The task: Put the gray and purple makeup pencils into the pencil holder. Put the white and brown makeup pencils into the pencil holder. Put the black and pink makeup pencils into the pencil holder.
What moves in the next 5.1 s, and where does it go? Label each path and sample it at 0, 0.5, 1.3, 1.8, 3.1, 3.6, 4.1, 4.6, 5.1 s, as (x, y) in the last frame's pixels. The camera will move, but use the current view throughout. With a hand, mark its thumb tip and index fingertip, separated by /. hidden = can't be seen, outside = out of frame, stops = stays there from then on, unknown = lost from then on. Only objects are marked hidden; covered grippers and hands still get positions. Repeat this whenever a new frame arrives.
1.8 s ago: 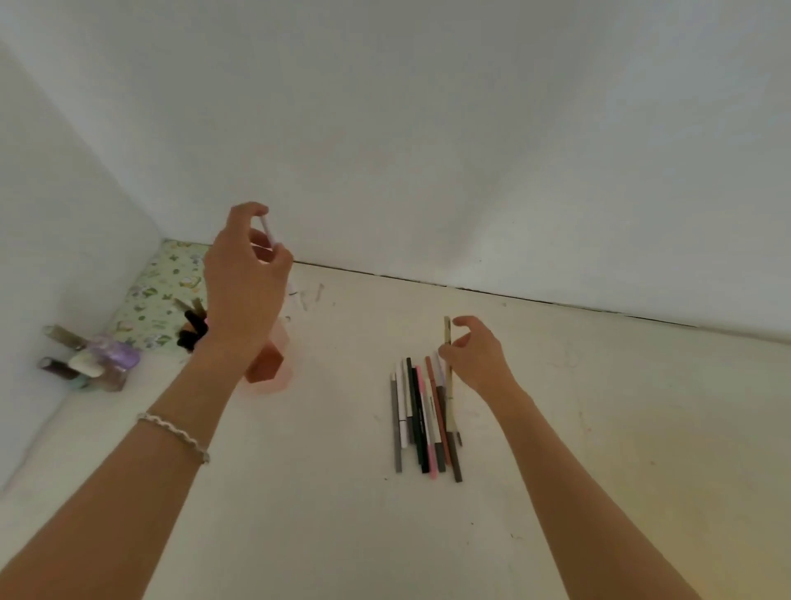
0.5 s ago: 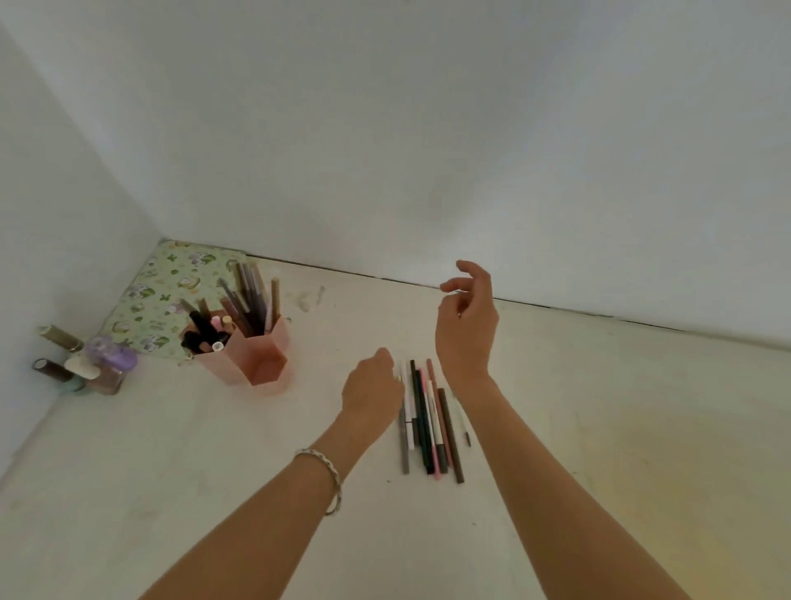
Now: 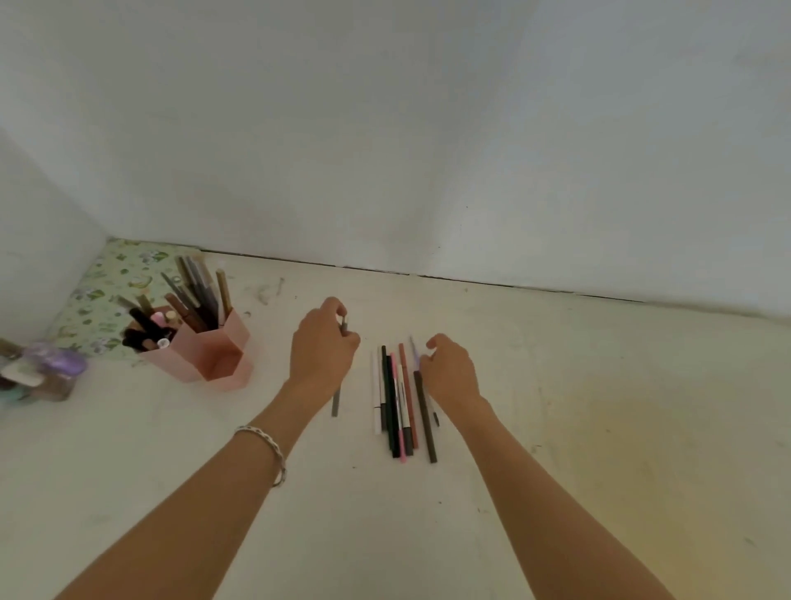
gray makeup pencil: (340, 371) (205, 265) hidden hidden hidden hidden hidden hidden hidden
light purple makeup pencil: (423, 377) (410, 308) (197, 288) hidden hidden hidden hidden hidden hidden
white makeup pencil: (376, 390) (376, 390) (376, 390) (376, 390) (178, 282) hidden hidden hidden hidden
dark brown makeup pencil: (425, 417) (425, 417) (425, 417) (425, 417) (319, 296) (184, 280) hidden hidden hidden
slim white makeup pencil with dark cap: (381, 388) (381, 388) (381, 388) (381, 388) (381, 388) (381, 388) (334, 398) (345, 321) (218, 251)
rose-brown makeup pencil: (409, 396) (409, 396) (409, 396) (409, 396) (409, 396) (409, 396) (409, 396) (411, 396) (413, 331)
left hand: (348, 332)/(346, 318) (209, 232)/(202, 200) (135, 254)/(142, 224) (362, 374)/(362, 361) (173, 264)/(166, 242) (114, 253)/(113, 215) (343, 346)/(342, 334) (347, 311)/(346, 262) (214, 226)/(205, 187)
right hand: (431, 355)/(431, 347) (415, 301)/(419, 289) (224, 302)/(208, 275) (428, 307)/(421, 278) (342, 285)/(346, 250) (206, 291)/(196, 267) (393, 295)/(386, 260) (415, 344)/(423, 355) (415, 279)/(418, 278)

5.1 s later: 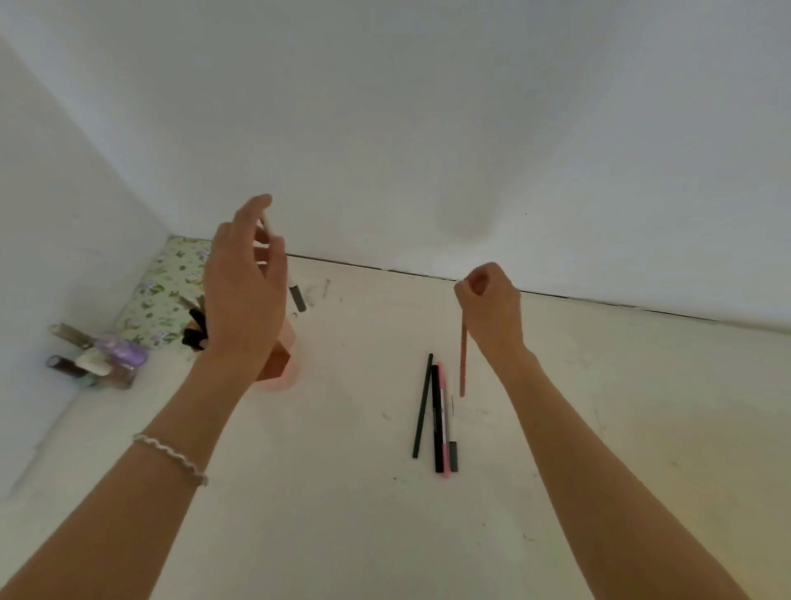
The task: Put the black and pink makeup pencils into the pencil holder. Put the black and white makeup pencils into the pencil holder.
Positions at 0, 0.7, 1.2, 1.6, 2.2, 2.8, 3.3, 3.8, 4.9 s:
rose-brown makeup pencil: (463, 344) (261, 286) (276, 304) hidden hidden hidden hidden hidden hidden
thin black makeup pencil: (423, 406) (423, 406) (423, 406) (431, 370) (400, 346) (217, 267) hidden hidden hidden
white makeup pencil with gray cap: (450, 421) (450, 421) (450, 421) (450, 421) (455, 420) (376, 312) (235, 276) hidden hidden
thick black makeup pencil: (438, 418) (438, 418) (438, 418) (438, 418) (438, 418) (438, 418) (438, 418) (438, 418) (328, 289)
bright pink and silver makeup pencil: (444, 421) (444, 421) (444, 421) (444, 421) (444, 421) (444, 421) (444, 421) hidden (402, 401)
left hand: (273, 232)/(266, 193) (183, 252)/(184, 216) (364, 333)/(373, 316) (421, 392)/(420, 372) (400, 332)/(400, 272) (228, 259)/(220, 225) (165, 229)/(175, 212) (337, 311)/(342, 297) (333, 264)/(316, 218)
right hand: (467, 289)/(469, 288) (291, 257)/(288, 247) (411, 291)/(401, 265) (503, 339)/(490, 328) (456, 400)/(450, 372) (396, 298)/(404, 262) (270, 277)/(271, 241) (375, 299)/(372, 260) (404, 376)/(402, 342)

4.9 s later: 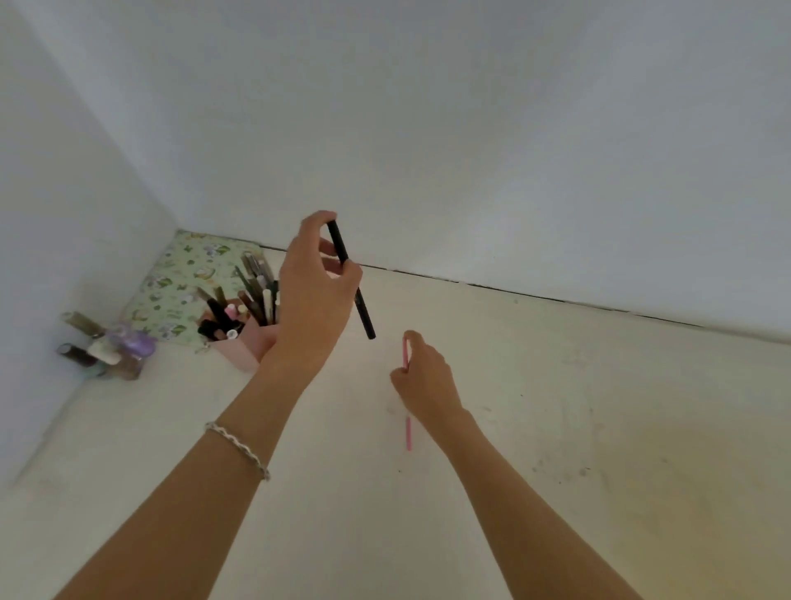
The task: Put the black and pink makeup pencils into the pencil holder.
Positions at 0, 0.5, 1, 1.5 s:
thick black makeup pencil: (352, 280) (237, 267) hidden hidden
bright pink and silver makeup pencil: (408, 395) (325, 273) (276, 293) (287, 296)
left hand: (348, 260)/(335, 215) (248, 269)/(244, 236) (200, 249)/(197, 225) (247, 303)/(236, 306)
right hand: (409, 371)/(407, 339) (339, 262)/(364, 219) (282, 295)/(274, 270) (267, 364)/(301, 327)

